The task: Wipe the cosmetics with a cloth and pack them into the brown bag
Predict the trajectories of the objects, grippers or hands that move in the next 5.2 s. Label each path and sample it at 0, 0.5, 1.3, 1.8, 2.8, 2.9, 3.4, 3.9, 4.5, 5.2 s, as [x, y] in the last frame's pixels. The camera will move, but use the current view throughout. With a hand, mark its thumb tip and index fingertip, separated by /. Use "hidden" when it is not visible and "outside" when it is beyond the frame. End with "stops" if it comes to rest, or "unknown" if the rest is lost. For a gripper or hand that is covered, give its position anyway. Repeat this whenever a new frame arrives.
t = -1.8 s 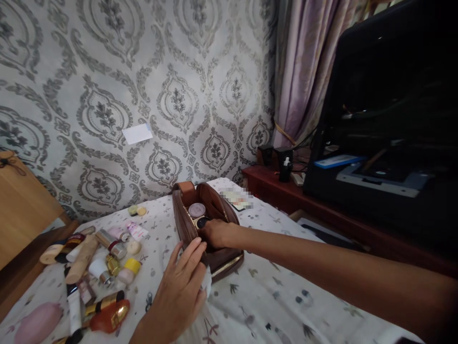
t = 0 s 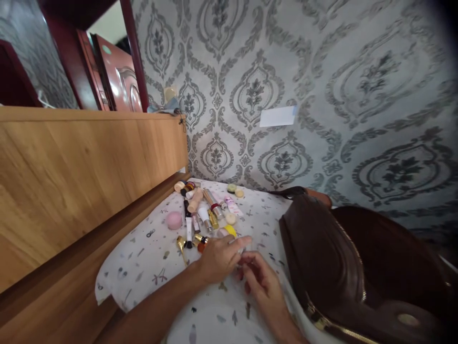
white cloth: hidden hidden hidden hidden [227, 247] [232, 249] [239, 247] [246, 252] [239, 244] [234, 239]
pink egg-shaped case: [174, 221] [174, 221] [176, 218] [177, 215] [243, 265] [243, 266] [241, 266] [254, 263] [254, 255] [247, 250]
left hand: [237, 250]/[248, 242] [221, 222]/[218, 230] [179, 214]/[171, 216] [184, 212]/[176, 215] [233, 250]/[236, 234] [232, 244]/[239, 237] [240, 247]/[246, 240] [247, 257]/[254, 241] [237, 240]/[237, 231] [236, 240]/[238, 232]
right hand: [240, 261]/[237, 263] [235, 267]/[234, 272] [236, 266]/[235, 270] [235, 266]/[234, 271] [232, 273]/[239, 247] [232, 274]/[238, 249] [232, 275]/[240, 254] [242, 266]/[246, 246] [258, 256]/[253, 247] [248, 259]/[245, 245]

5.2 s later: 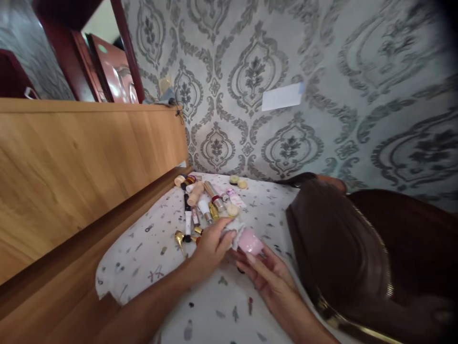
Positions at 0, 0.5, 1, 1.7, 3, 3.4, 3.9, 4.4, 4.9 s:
white cloth: [235, 230] [239, 242] [241, 237] [240, 235] [242, 239] [241, 240] [244, 242] [251, 254] [241, 238]
pink egg-shaped case: [250, 243] [252, 249] [251, 251] [252, 247] [257, 251] [258, 252] [259, 253] [253, 265] [251, 254]
left hand: [236, 232]/[240, 223] [241, 238]/[247, 228] [242, 240]/[250, 231] [240, 238]/[249, 229] [243, 242]/[253, 232] [243, 243]/[253, 232] [245, 246]/[256, 235] [249, 255]/[263, 246] [242, 242]/[252, 234]
right hand: [249, 252]/[248, 237] [242, 252]/[245, 236] [243, 257]/[243, 242] [245, 258]/[246, 241] [247, 257]/[256, 250] [248, 258]/[253, 247] [247, 261]/[255, 253] [241, 268]/[248, 255] [242, 261]/[253, 263]

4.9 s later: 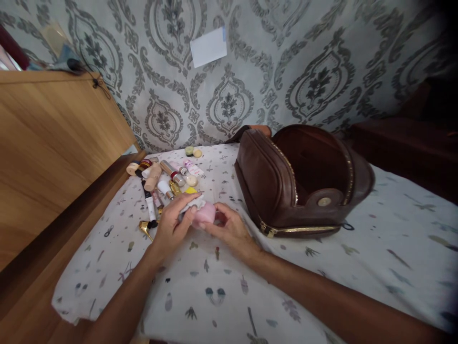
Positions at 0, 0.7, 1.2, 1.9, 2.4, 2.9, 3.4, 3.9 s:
white cloth: [193, 204] [206, 216] [190, 204] [183, 211] [214, 221] [258, 234] [316, 252] hidden
pink egg-shaped case: [205, 214] [213, 222] [203, 214] [206, 201] [201, 205] [202, 209] [369, 106] [312, 150]
left hand: [194, 207]/[202, 197] [205, 218]/[216, 207] [191, 203]/[197, 192] [181, 201]/[189, 198] [204, 214]/[195, 194] [201, 217]/[189, 197] [338, 260]/[313, 193] [313, 267]/[325, 218]
right hand: [198, 224]/[209, 220] [199, 229]/[206, 222] [205, 212]/[208, 213] [212, 204]/[212, 205] [218, 203]/[208, 203] [201, 231]/[205, 195] [374, 111]/[345, 107] [308, 159]/[313, 144]

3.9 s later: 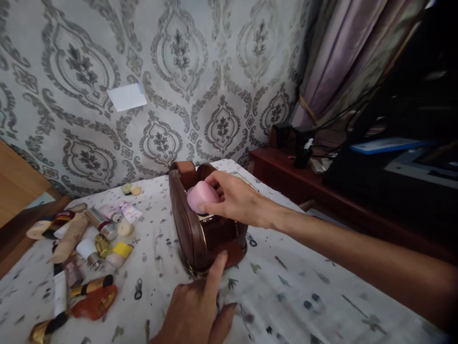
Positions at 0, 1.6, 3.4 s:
white cloth: hidden [214, 301] [104, 275]
pink egg-shaped case: [202, 198] hidden [181, 259]
left hand: [224, 305]/[224, 251] [219, 297]/[223, 253] [114, 270]/[123, 258]
right hand: [200, 207]/[205, 189] [209, 233]/[208, 232] outside

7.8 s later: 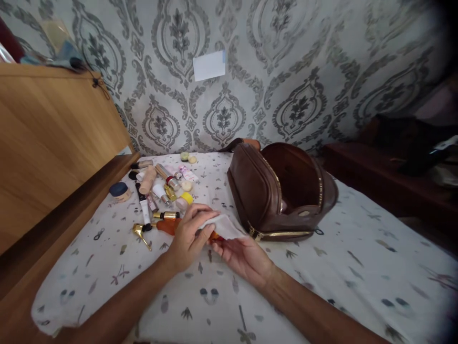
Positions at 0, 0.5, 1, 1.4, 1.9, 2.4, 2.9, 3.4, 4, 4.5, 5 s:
white cloth: [223, 226] [211, 213] [219, 229] [207, 216] [203, 216] [198, 211] [207, 219] [201, 215] [197, 222] [198, 222] [201, 217]
red jar with gold lid: [215, 237] [215, 226] [217, 219] [215, 228] [209, 232] [208, 229] [213, 230] [212, 226] [211, 228] [211, 232] [221, 227]
left hand: [211, 221]/[218, 213] [202, 217]/[209, 209] [208, 234]/[220, 219] [200, 217]/[202, 214] [199, 215]/[205, 214] [194, 211]/[199, 205] [200, 221]/[208, 214] [197, 217]/[205, 210] [185, 216]/[194, 225] [197, 225]/[206, 223] [202, 225]/[206, 208]
right hand: [222, 223]/[214, 222] [222, 219]/[213, 219] [222, 230]/[222, 218] [219, 227]/[219, 217] [214, 236]/[209, 221] [215, 232]/[211, 219] [216, 229]/[214, 219] [219, 225]/[213, 217] [222, 221]/[210, 214] [215, 228]/[206, 224] [210, 237]/[215, 224]

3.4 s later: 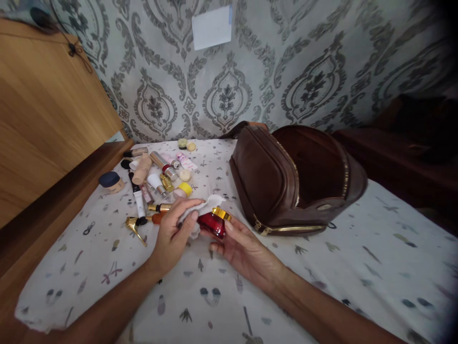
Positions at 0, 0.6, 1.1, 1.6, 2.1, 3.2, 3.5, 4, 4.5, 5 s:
white cloth: [201, 209] [196, 218] [197, 218] [201, 212] [204, 218] [199, 224] [199, 224] [210, 222] [205, 220] [202, 222]
red jar with gold lid: [214, 223] [213, 224] [213, 230] [224, 223] [217, 229] [216, 230] [217, 229] stops
left hand: [196, 212]/[205, 204] [181, 211]/[192, 222] [196, 221]/[207, 219] [201, 221]/[206, 201] [199, 220]/[211, 215] [201, 217]/[209, 207] [201, 232]/[206, 199] [209, 224]/[214, 210] [210, 224]/[215, 214] [208, 226]/[213, 214]
right hand: [222, 221]/[215, 211] [225, 216]/[211, 208] [218, 226]/[206, 220] [211, 236]/[216, 218] [208, 241]/[215, 229] [206, 242]/[211, 228] [206, 240]/[212, 225] [211, 238]/[212, 223] [212, 241]/[216, 222] [213, 240]/[219, 223]

